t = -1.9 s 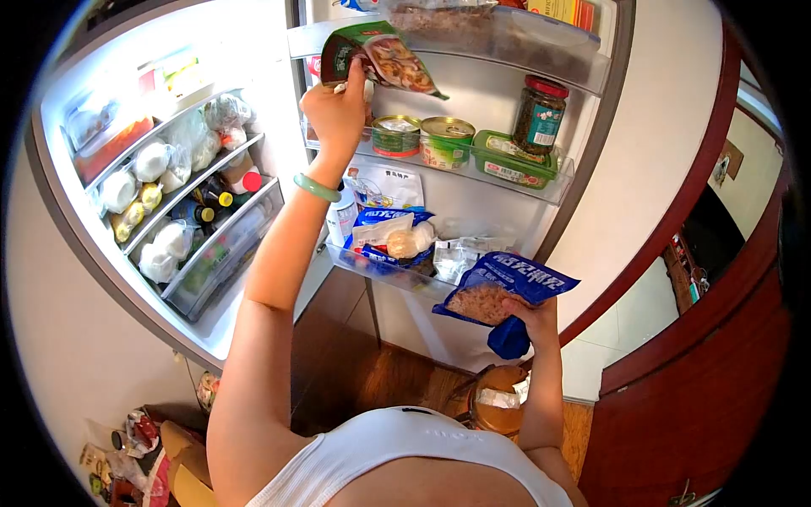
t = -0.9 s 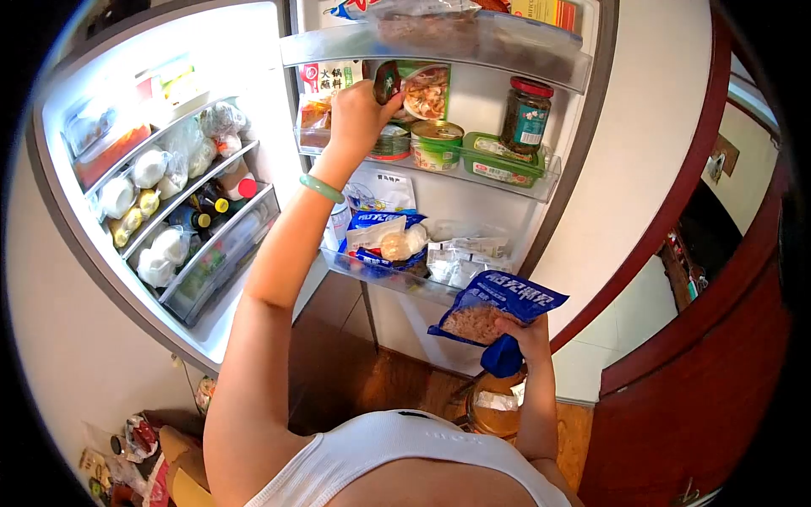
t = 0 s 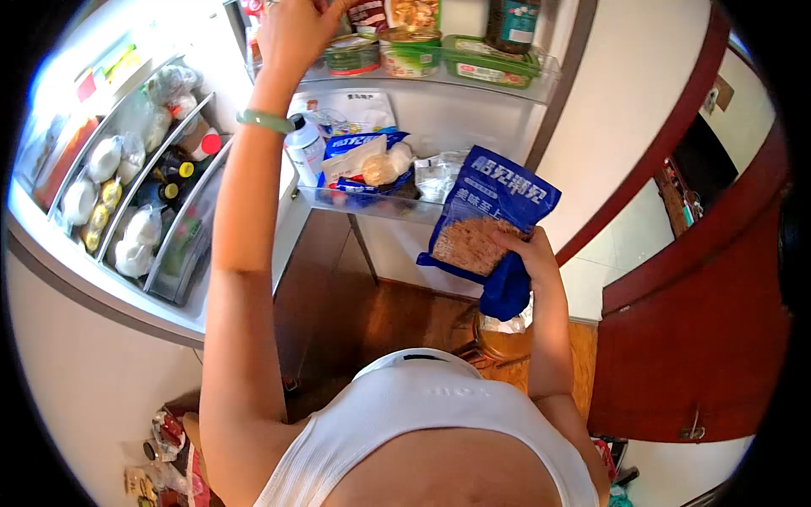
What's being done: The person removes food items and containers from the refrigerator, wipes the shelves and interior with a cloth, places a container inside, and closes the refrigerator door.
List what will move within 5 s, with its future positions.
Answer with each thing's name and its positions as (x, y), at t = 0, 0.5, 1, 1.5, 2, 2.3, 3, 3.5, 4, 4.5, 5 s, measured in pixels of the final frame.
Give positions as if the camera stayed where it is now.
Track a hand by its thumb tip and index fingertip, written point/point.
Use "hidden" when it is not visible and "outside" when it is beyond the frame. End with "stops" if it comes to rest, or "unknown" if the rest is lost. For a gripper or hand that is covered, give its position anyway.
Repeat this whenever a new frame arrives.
blue bag of dried shrimp: (487, 218) (430, 257) (287, 140) (342, 119) (367, 117) (373, 121) (366, 128) (363, 116) (363, 116) (354, 127) (347, 125)
blue cloth: (506, 289) (462, 308) (398, 210) (394, 207) (410, 206) (409, 202) (433, 237) (437, 248) (439, 254) (442, 210) (410, 205)
left hand: (357, 3)/(315, 25) (420, 282)/(418, 257) (287, 141)/(277, 130) (340, 130)/(335, 126) (346, 142)/(349, 128) (346, 142)/(353, 132) (349, 140)/(344, 131) (352, 156)/(339, 138) (375, 153)/(365, 129) (347, 171)/(320, 148) (357, 176)/(324, 154)
right hand: (493, 234)/(496, 221) (440, 279)/(444, 254) (369, 170)/(367, 125) (369, 154)/(369, 149) (390, 150)/(385, 144) (389, 144)/(385, 145) (421, 191)/(419, 178) (429, 209)/(430, 194) (428, 216)/(430, 203) (423, 157)/(435, 110) (384, 157)/(390, 127)

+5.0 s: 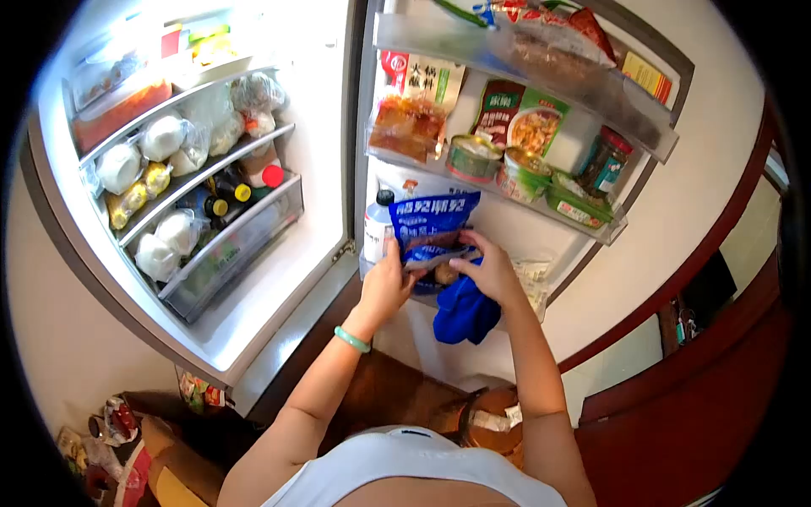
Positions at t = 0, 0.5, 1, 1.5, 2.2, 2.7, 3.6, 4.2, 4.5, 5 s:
blue cloth: (465, 312) (516, 350) (499, 410) (481, 427) outside (520, 490) (544, 369) (583, 376) (557, 396) (555, 391)
clear bag of beige food with white label: (490, 421) (490, 421) (490, 421) (490, 421) (499, 421) (489, 426) (524, 353) (568, 162) (517, 139) (526, 142)
left hand: (421, 269)/(395, 237) (427, 265)/(421, 227) (480, 441)/(505, 387) (494, 413)/(487, 416) (496, 424)/(497, 412) (481, 431)/(480, 420) (511, 370)/(519, 345) (558, 160)/(557, 137) (514, 129)/(513, 119) (515, 124)/(508, 113)
right hand: (454, 261)/(464, 233) (524, 304)/(525, 287) (520, 386)/(520, 386) (475, 421)/(500, 410) outside/(538, 501) (544, 482)/(532, 479) (555, 349)/(572, 340) (605, 367)/(592, 354) (584, 374)/(578, 363) (600, 365)/(582, 357)

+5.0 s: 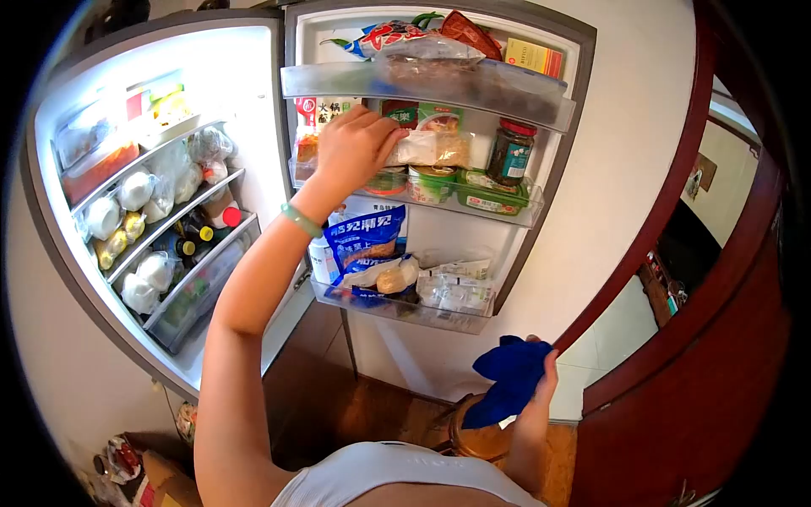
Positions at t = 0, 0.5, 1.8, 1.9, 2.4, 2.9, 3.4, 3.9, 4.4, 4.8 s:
blue cloth: (508, 378) (597, 187) (556, 182) (556, 184) (559, 179) (558, 181) stops
blue, red and white snack bag: (387, 37) (387, 37) (394, 20) (395, 25) (391, 27) (387, 29) (386, 24) (381, 24) (383, 24) (386, 20)
left hand: (401, 136)/(393, 128) (275, 84)/(276, 39) (301, 72)/(291, 44) (301, 77)/(292, 47) (301, 83)/(291, 53) (300, 85)/(290, 58) (302, 83)/(289, 56) (296, 83)/(289, 52) (299, 78)/(287, 49) (294, 76)/(285, 43)
right hand: (551, 345)/(531, 341) (591, 165)/(610, 109) (553, 125)/(570, 98) (554, 126)/(570, 98) (551, 114)/(572, 86) (554, 113)/(574, 85) (556, 118)/(571, 90) stops

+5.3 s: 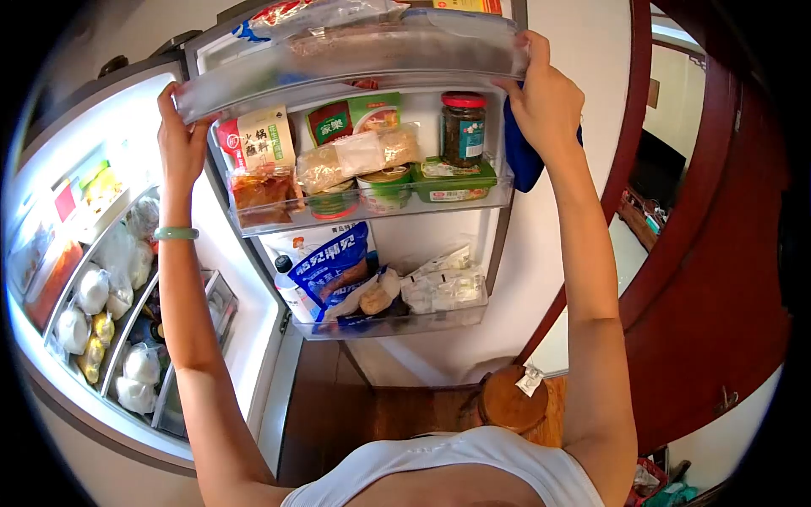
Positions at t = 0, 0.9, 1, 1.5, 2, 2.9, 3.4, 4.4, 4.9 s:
blue cloth: (523, 155) (527, 167) (528, 166) (538, 136) (516, 135) (522, 156) (546, 186) (563, 260) (635, 396)
clear plastic fridge door bin: (348, 63) (354, 83) (355, 83) (353, 81) (351, 91) (343, 90) (362, 114) (405, 183) (543, 343)
small yellow box: (466, 5) (466, 5) (466, 5) (443, 6) (420, 11) outside (491, 8) (588, 121) (713, 335)
bunch of green chili peppers: hidden hidden hidden hidden (239, 81) (327, 30) (334, 34) (385, 97) (627, 303)
orange-red food packet: hidden (372, 15) (372, 16) (370, 12) (364, 20) (349, 12) (411, 19) (488, 95) (680, 303)
blue, red and white snack bag: (279, 19) (288, 43) (289, 45) (262, 73) (237, 102) (221, 104) (234, 107) (317, 130) (515, 285)
clear lidded food container: (457, 35) (448, 60) (448, 60) (439, 50) (416, 56) (420, 57) (464, 70) (532, 173) (674, 375)
left hand: (207, 111)/(178, 83) (237, 128)/(194, 72) (258, 118)/(206, 55) (308, 123)/outside (325, 112)/(353, 38) (313, 113)/(346, 38) (335, 124)/(379, 46) (417, 158)/(445, 142) (617, 359)/(626, 346)
right hand: (503, 75)/(525, 39) (493, 90)/(496, 15) (490, 91)/(492, 18) (488, 83)/outside (468, 70)/outside (485, 82)/outside (520, 117)/outside (571, 198)/(587, 106) (666, 362)/(716, 347)

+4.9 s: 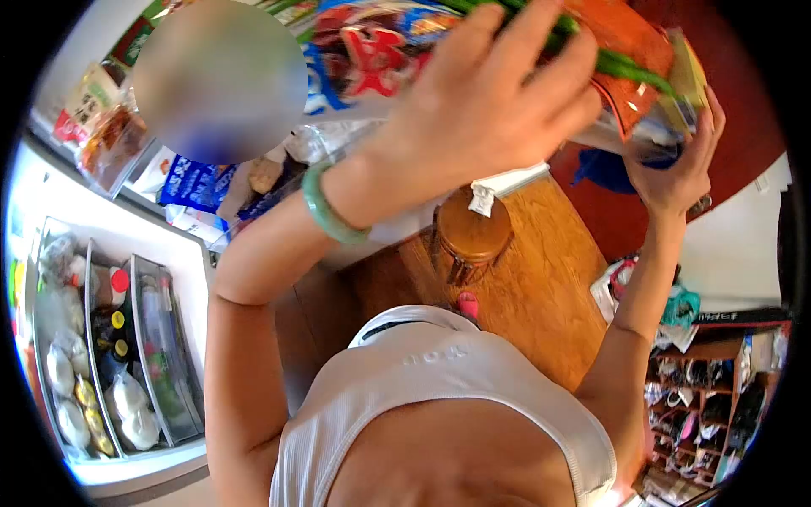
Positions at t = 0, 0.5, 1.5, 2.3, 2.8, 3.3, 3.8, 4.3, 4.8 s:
blue cloth: (608, 170) (613, 260) (517, 252) (518, 260) (489, 255) (494, 247) (498, 251) (507, 254) (480, 244)
clear plastic fridge door bin: (444, 114) (542, 192) (449, 229) (450, 233) (451, 231) (450, 230) (441, 223) stops
small yellow box: (686, 76) (658, 205) (495, 223) (494, 226) (495, 226) (491, 228) (497, 232) (508, 235) (474, 221)
bunch of green chili peppers: (539, 25) (560, 151) (444, 204) (445, 210) (449, 211) (447, 209) (447, 207) (448, 203) hidden
orange-red food packet: (621, 53) (610, 179) (471, 216) (469, 221) (474, 215) (473, 205) (479, 201) stops
blue, red and white snack bag: (370, 57) (524, 162) (434, 216) (433, 218) (437, 214) (433, 214) (437, 219) stops
clear lidded food container: (653, 131) (627, 234) (480, 238) (478, 242) (480, 240) (474, 238) (479, 234) stops
left hand: (561, 104)/(566, 82) (582, 209)/(580, 205) (457, 234)/(461, 231) (452, 240)/(462, 237) (458, 236)/(463, 233) (454, 228)/(464, 227) (469, 217)/(476, 217) (468, 212)/(475, 206) (461, 205)/(465, 200)
right hand: (630, 127)/(695, 95) (625, 239)/(662, 221) (500, 245)/(493, 226) (495, 253)/(491, 233) (492, 251)/(499, 225) (491, 237)/(499, 213) (495, 241)/(504, 221) (503, 242)/(514, 224) (469, 234)/(477, 197)

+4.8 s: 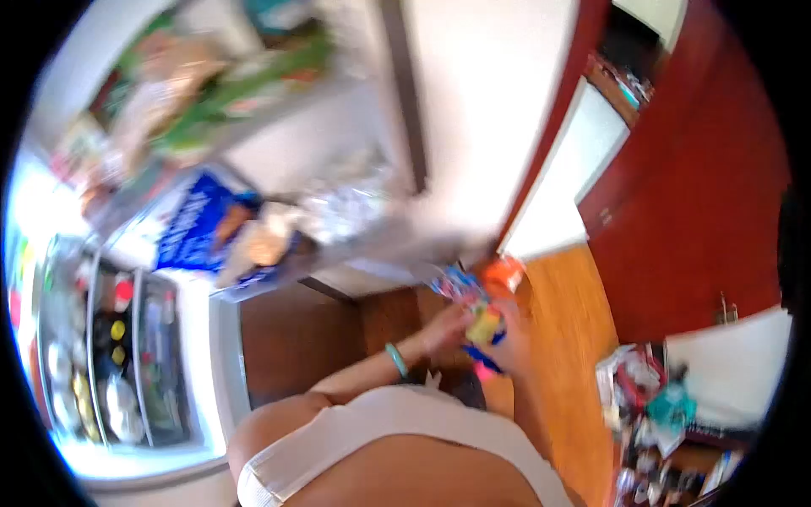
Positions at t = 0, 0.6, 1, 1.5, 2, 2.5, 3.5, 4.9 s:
blue cloth: (483, 354) (481, 321) (532, 266) hidden (75, 69) (99, 92) (78, 99) outside
small yellow box: (484, 326) (179, 115) (225, 58) (211, 71) stops
red and white hot pot sauce packet: (82, 150) (82, 150) (82, 150) (93, 144) (99, 140) (100, 135) (86, 155) (90, 143)
left hand: (473, 314)/(481, 302) (167, 161)/(121, 110) (214, 79)/(177, 30) (69, 137)/(56, 113) (85, 170)/(85, 160) (89, 172)/(90, 164) (119, 143)/(114, 116) (119, 155)/(115, 118)
right hand: (475, 340)/(494, 304) (506, 287)/(489, 289) (582, 240)/(532, 221) unknown

